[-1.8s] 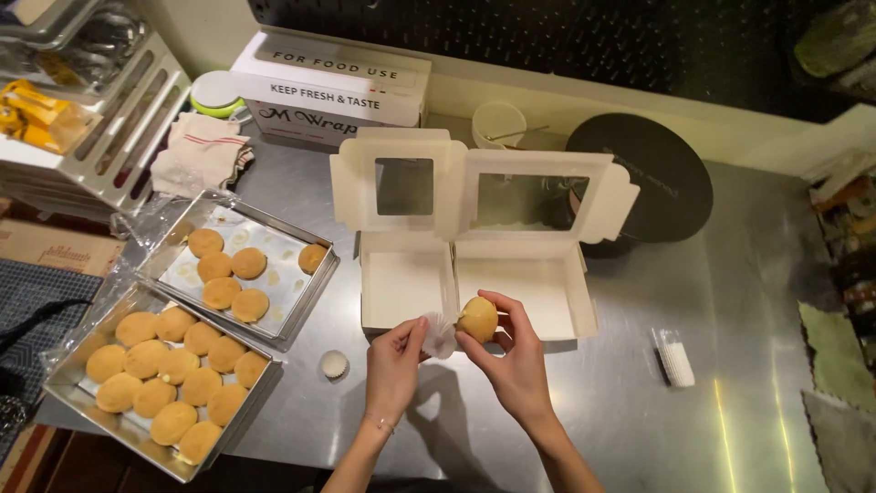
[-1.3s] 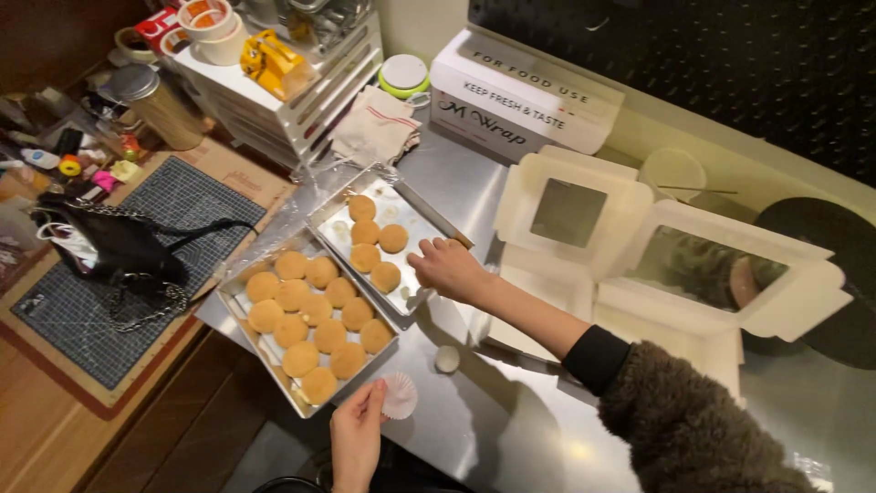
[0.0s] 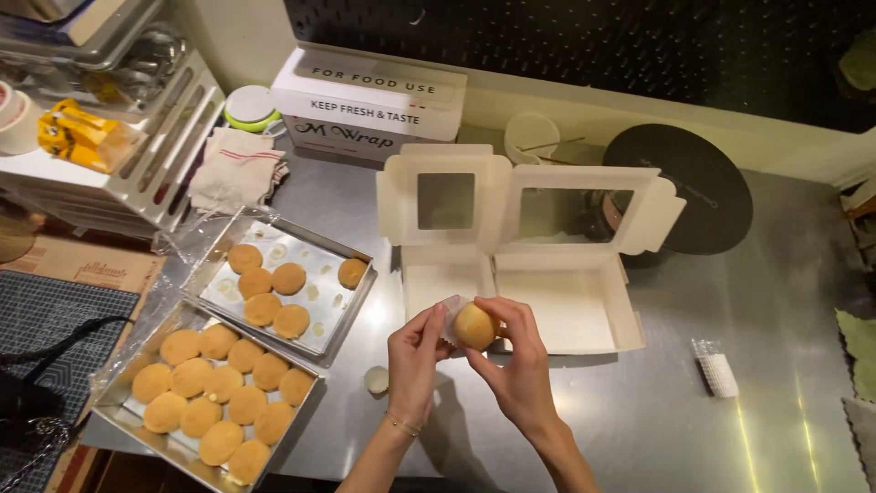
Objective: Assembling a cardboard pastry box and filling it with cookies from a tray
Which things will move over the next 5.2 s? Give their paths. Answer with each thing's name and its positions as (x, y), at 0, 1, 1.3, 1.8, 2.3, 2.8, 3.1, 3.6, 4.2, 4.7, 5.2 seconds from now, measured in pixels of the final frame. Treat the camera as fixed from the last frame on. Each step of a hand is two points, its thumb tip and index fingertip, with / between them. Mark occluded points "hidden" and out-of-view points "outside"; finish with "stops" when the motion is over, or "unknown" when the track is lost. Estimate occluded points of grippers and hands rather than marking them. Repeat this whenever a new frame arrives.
round golden cookie: (474, 326) (531, 293) (499, 288) stops
round golden cookie: (270, 371) (270, 371) (270, 371) (270, 371) (270, 371) (253, 375) (241, 379) (214, 386) (368, 363) (399, 346) (420, 276)
white paper liner: (450, 318) (522, 286) hidden hidden hidden hidden hidden hidden hidden hidden hidden
white paper liner: hidden hidden hidden hidden hidden outside outside (218, 396) (351, 352) hidden hidden
left hand: (440, 309)/(460, 309) (549, 320)/(524, 307) (525, 369)/(543, 366) (373, 368)/(359, 350) (302, 408)/(306, 400) outside outside (218, 394)/(220, 375) (340, 347)/(362, 367) (420, 347)/(413, 326) (391, 349)/(390, 338)
right hand: (468, 347)/(477, 305) (527, 312)/(526, 281) (499, 302)/(499, 271) (519, 289)/(517, 272) (354, 357)/(345, 344) (281, 358)/(272, 359) (284, 355)/(268, 358) (202, 399)/(214, 360) (358, 385)/(362, 339) (407, 377)/(395, 321) (420, 290)/(422, 262)

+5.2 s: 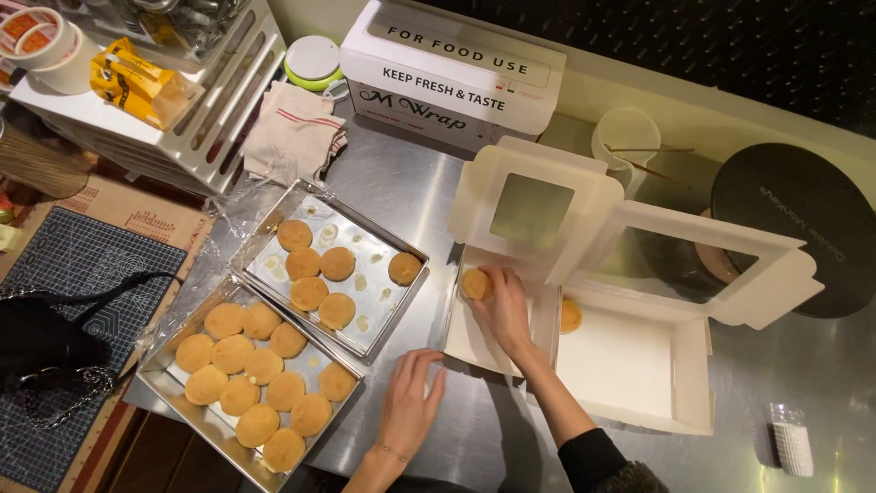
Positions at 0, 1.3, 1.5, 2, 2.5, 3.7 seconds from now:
round golden cookie: (338, 263) (339, 262) (330, 264) (333, 357) (475, 399) (592, 322)
white paper liner: hidden hidden (270, 407) (343, 368) hidden hidden
left hand: (441, 370)/(442, 358) (314, 410)/(320, 402) (265, 394)/(272, 391) (332, 358)/(352, 354) (454, 373)/(476, 376) (577, 411)/(601, 397)
right hand: (474, 299)/(481, 270) (344, 276)/(337, 251) (331, 272)/(335, 251) (341, 361)/(349, 328) (468, 414)/(471, 374) (576, 340)/(589, 306)

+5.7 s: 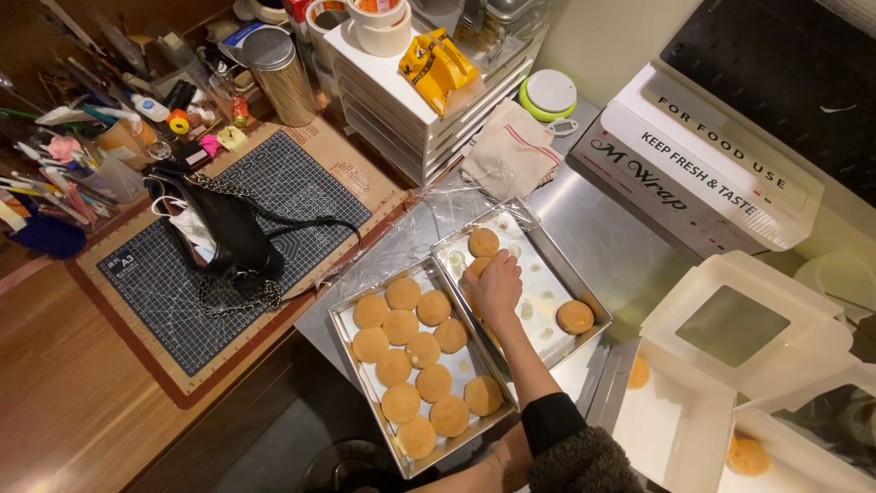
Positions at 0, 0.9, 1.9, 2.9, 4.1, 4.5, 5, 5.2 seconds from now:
round golden cookie: (480, 268) (492, 271) outside (673, 428) (668, 383) stops
white paper liner: hidden (426, 429) (691, 473) (650, 419) hidden hidden hidden hidden
left hand: outside (427, 417)/(428, 411) (698, 460)/(704, 458) (687, 443)/(669, 413) (625, 398)/(616, 356) (537, 422)/(539, 408) (540, 412)/(543, 413) (530, 430)/(547, 420)
right hand: (466, 270)/(496, 262) (482, 264)/(494, 257) outside/(741, 474) (659, 455)/(677, 414) (652, 402)/(687, 378) (674, 409)/(695, 387) (594, 353)/(596, 335) (559, 313)/(557, 300)

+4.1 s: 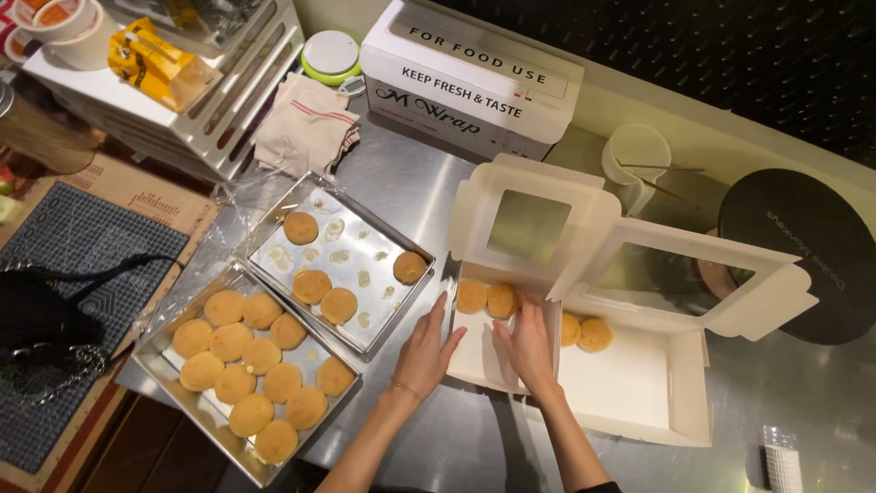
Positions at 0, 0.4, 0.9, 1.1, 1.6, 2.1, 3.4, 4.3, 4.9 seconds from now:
round golden cookie: (409, 267) (409, 267) (409, 267) (409, 267) (409, 267) (409, 267) (441, 398) (621, 428) (594, 399)
white paper liner: hidden hidden hidden hidden (207, 415) (181, 414) hidden hidden hidden
left hand: (454, 331)/(442, 296) (394, 383)/(394, 369) (418, 370)/(420, 370) (405, 391)/(416, 375) (199, 410)/(207, 399) (172, 411)/(177, 397) (430, 388)/(442, 364) (600, 395)/(606, 417) (607, 397)/(584, 372)
right hand: (495, 323)/(520, 290) (502, 323)/(514, 297) (400, 303)/(398, 285) (367, 276)/(368, 263) (347, 298)/(343, 269) (358, 312)/(338, 282) (434, 420)/(437, 367) (627, 453)/(631, 421) (600, 431)/(598, 384)

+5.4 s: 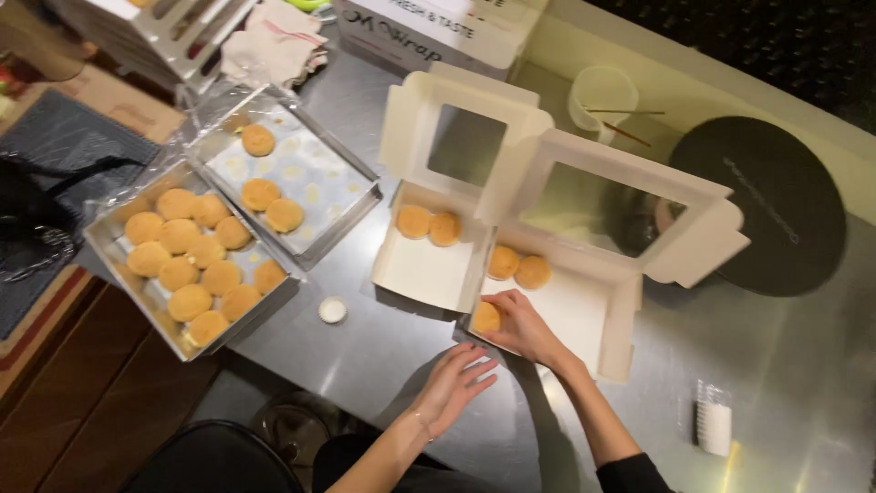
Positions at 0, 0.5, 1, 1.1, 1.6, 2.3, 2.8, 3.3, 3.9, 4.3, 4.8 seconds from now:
round golden cookie: (178, 273) (178, 273) (178, 273) (178, 273) (190, 276) (150, 243) (382, 287) (446, 319) (493, 337) (510, 362) (504, 298)
white paper liner: hidden hidden hidden hidden (152, 368) (280, 322) (371, 290) (417, 324) (492, 314) hidden hidden
left hand: (476, 348)/(480, 339) (349, 303)/(348, 287) (369, 302)/(372, 296) (361, 313)/(365, 306) (145, 356)/(142, 361) (188, 262)/(198, 250) (357, 279)/(378, 275) (411, 313)/(426, 307) (476, 312)/(490, 311) (523, 374)/(514, 342) (525, 364)/(493, 318)
right hand: (484, 335)/(482, 301) (487, 279)/(485, 260) (213, 276)/(201, 262) (202, 281)/(180, 273) (200, 276)/(188, 278) (135, 263)/(168, 225) (365, 303)/(400, 265) (431, 336)/(453, 301) (491, 362)/(497, 312) (497, 397)/(511, 336) (501, 321)/(510, 285)

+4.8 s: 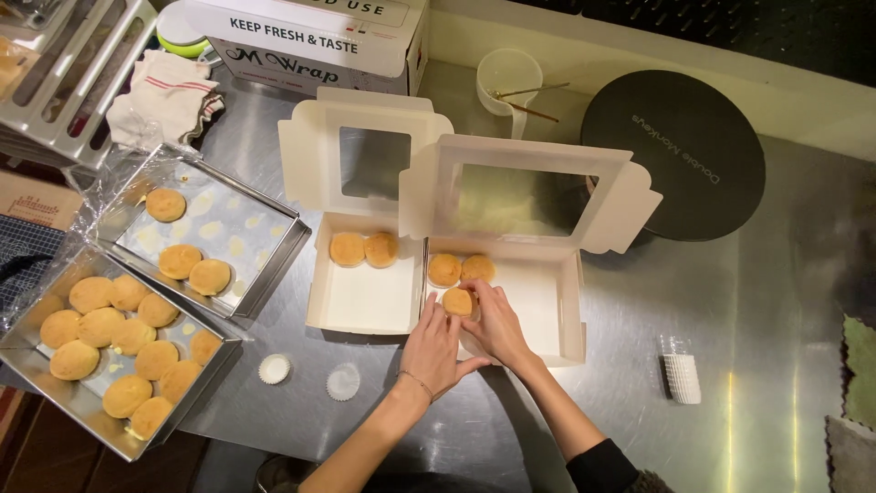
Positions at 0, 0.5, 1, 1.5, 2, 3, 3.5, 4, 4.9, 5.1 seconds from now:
round golden cookie: (457, 301) (443, 298) (434, 295) hidden hidden hidden hidden hidden hidden hidden
white paper liner: hidden hidden hidden hidden hidden (106, 434) outside (15, 455) outside outside
left hand: (491, 363)/(451, 323) (492, 375)/(450, 319) (427, 334)/(422, 319) (456, 278)/(452, 255) (285, 355)/(285, 339) (98, 434)/(91, 446) outside (8, 455)/(0, 465) outside outside
right hand: (460, 325)/(460, 287) (455, 318)/(456, 288) (455, 306)/(448, 297) (470, 284)/(491, 258) (417, 312)/(409, 298) (157, 335)/(150, 313) (156, 337)/(123, 335) (217, 293)/(174, 283) (160, 347)/(159, 315) (162, 339)/(148, 317)

